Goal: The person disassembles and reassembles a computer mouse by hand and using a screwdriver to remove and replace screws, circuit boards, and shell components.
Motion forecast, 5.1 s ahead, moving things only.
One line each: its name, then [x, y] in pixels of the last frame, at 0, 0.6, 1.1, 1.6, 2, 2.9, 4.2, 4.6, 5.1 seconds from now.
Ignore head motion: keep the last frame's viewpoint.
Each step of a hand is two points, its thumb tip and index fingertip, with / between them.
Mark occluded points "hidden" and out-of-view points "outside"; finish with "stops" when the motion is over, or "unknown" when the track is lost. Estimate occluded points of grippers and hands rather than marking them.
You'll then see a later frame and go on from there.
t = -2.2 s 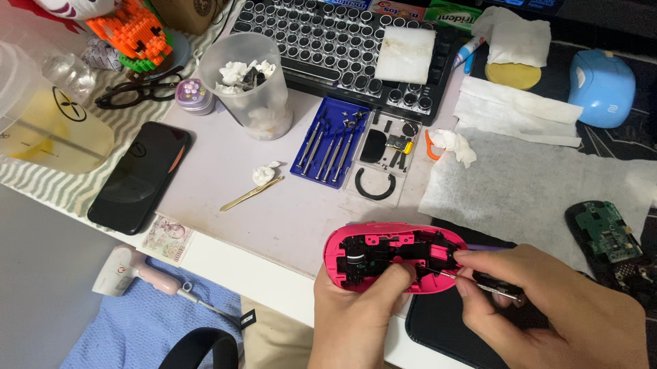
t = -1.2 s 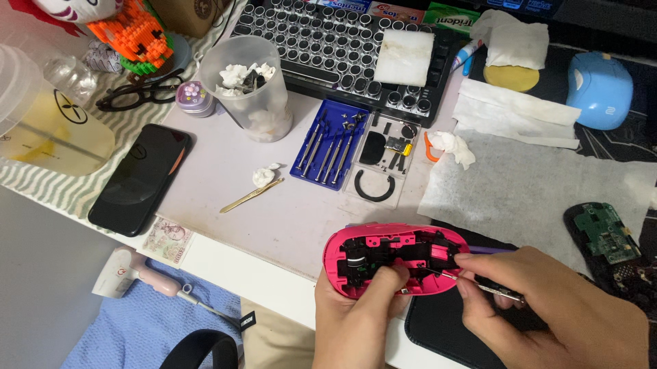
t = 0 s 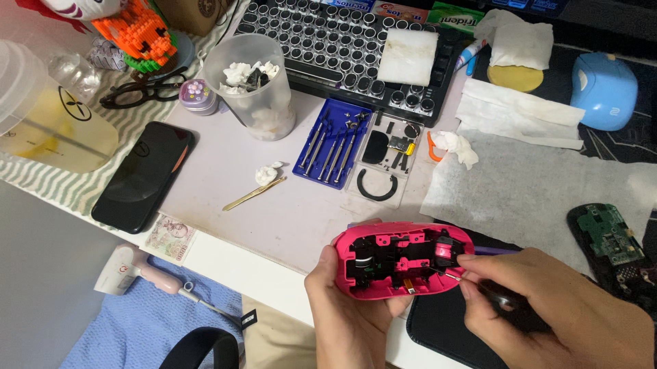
small metal screwdriver: [475, 285] [471, 283] [468, 281] [463, 283] [462, 282] [462, 284] [461, 287] [459, 287] [454, 282]
round black mouse cover: [502, 295] [498, 296] [496, 297] [493, 305] [491, 309] [492, 311] [495, 312] [493, 310] [514, 279]
left hand: [339, 243]/[376, 219] [335, 246]/[377, 221] [336, 248]/[377, 223] [338, 247]/[377, 221] [336, 243]/[375, 218] [334, 253]/[373, 227] [340, 259]/[375, 229] stops
right hand: [491, 282]/[475, 239] [474, 298]/[454, 254] [459, 307]/[441, 273] [462, 315]/[448, 291] [468, 298]/[458, 285] [464, 305]/[473, 315] [469, 304]/[451, 279] [471, 308]/[456, 294] [464, 293]/[449, 274]

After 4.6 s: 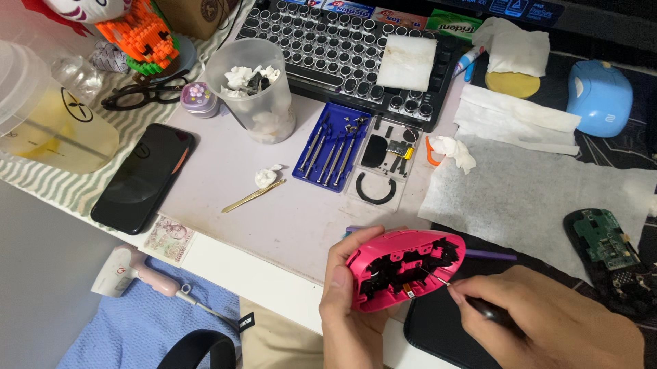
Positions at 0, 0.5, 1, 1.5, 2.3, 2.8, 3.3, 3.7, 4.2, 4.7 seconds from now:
pink mouse shell: [406, 270] [405, 269] [372, 254] [355, 271] [291, 233] [295, 233] [294, 233] [290, 232] [293, 232] [298, 231]
small metal screwdriver: [458, 290] [452, 285] [495, 232] [506, 203] [436, 158] [442, 153] [449, 143] [441, 152] [447, 159] [428, 157]
round black mouse cover: [492, 314] [512, 283] [536, 246] [541, 215] [453, 157] [460, 151] [471, 137] [463, 141] [465, 153] [465, 157]
left hand: [342, 264]/[377, 234] [344, 260]/[378, 234] [348, 226]/[384, 200] [289, 260]/[340, 221] [259, 215]/[312, 200] [267, 210]/[327, 210] [267, 209]/[329, 214] [265, 209]/[327, 211] [258, 212]/[311, 199] [265, 216]/[311, 198]
right hand: [469, 311]/[455, 297] [463, 296]/[448, 277] [484, 259]/[475, 245] [502, 206]/[487, 201] [425, 161]/[418, 154] [421, 153]/[418, 154] [439, 145]/[426, 135] [433, 149]/[422, 139] [428, 159]/[422, 155] [423, 167]/[421, 163]

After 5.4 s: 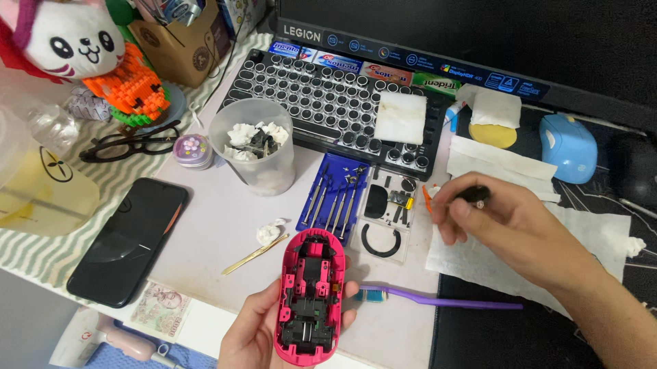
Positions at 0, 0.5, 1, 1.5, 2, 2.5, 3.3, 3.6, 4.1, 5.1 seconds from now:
pink mouse shell: [310, 297] [311, 297] [311, 295] [311, 295] [311, 296] [312, 296] [311, 295] [318, 298] [344, 324] [341, 338]
small metal screwdriver: [462, 205] [464, 195] [433, 214] [431, 214] [430, 216] [429, 214] [433, 213] [434, 224] [432, 289] [411, 299]
round black mouse cover: [472, 195] [474, 183] [441, 201] [433, 204] [435, 204] [436, 205] [439, 202] [444, 212] [445, 274] [412, 286]
left hand: [277, 284]/[323, 258] [277, 285]/[322, 259] [278, 284]/[320, 255] [280, 283]/[322, 255] [278, 284]/[322, 254] [279, 282]/[323, 253] [280, 282]/[323, 253] [285, 282]/[335, 254] [306, 301]/[349, 263] outside/[355, 266]
right hand: [451, 207]/[436, 210] [465, 185]/[436, 166] [426, 216]/[417, 194] [422, 222]/[416, 202] [423, 220]/[419, 198] [423, 220]/[418, 198] [426, 216]/[420, 193] [425, 225]/[417, 202] [415, 291]/[407, 261] [395, 306]/[384, 274]

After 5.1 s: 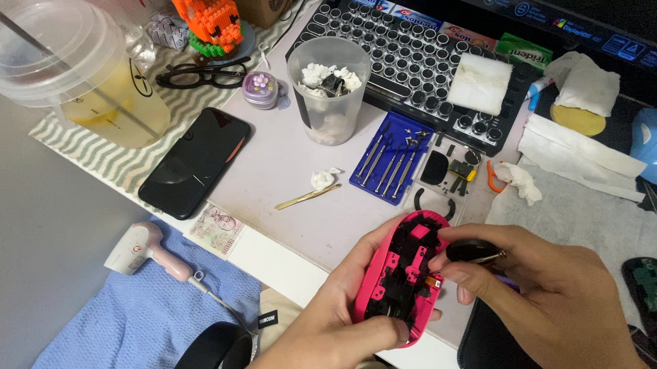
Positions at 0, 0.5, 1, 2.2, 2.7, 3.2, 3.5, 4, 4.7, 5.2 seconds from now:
pink mouse shell: [402, 279] [407, 282] [406, 285] [406, 290] [410, 293] stops
small metal screwdriver: [470, 262] [472, 265] [474, 268] [478, 274] [477, 280] [480, 282] [481, 285] [479, 284] [483, 286] [489, 291]
round black mouse cover: [473, 250] [473, 253] [475, 259] [479, 267] [476, 273] [481, 275] [483, 279] [481, 278] [485, 279] [488, 286]
left hand: [409, 328]/[424, 216] [415, 333]/[427, 216] [420, 324]/[429, 218] [418, 322]/[431, 222] [420, 334]/[429, 222] [422, 335]/[432, 221] [421, 333]/[426, 225] [424, 340]/[427, 223] [426, 344]/[428, 224] [421, 343]/[435, 225]
right hand: [451, 266]/[443, 235] [452, 266]/[445, 234] [453, 270]/[446, 238] [452, 279]/[444, 239] [460, 288]/[443, 243] [463, 290]/[446, 244] [462, 286]/[443, 251] [462, 294]/[442, 251] [460, 289]/[445, 250] [470, 293]/[443, 251]

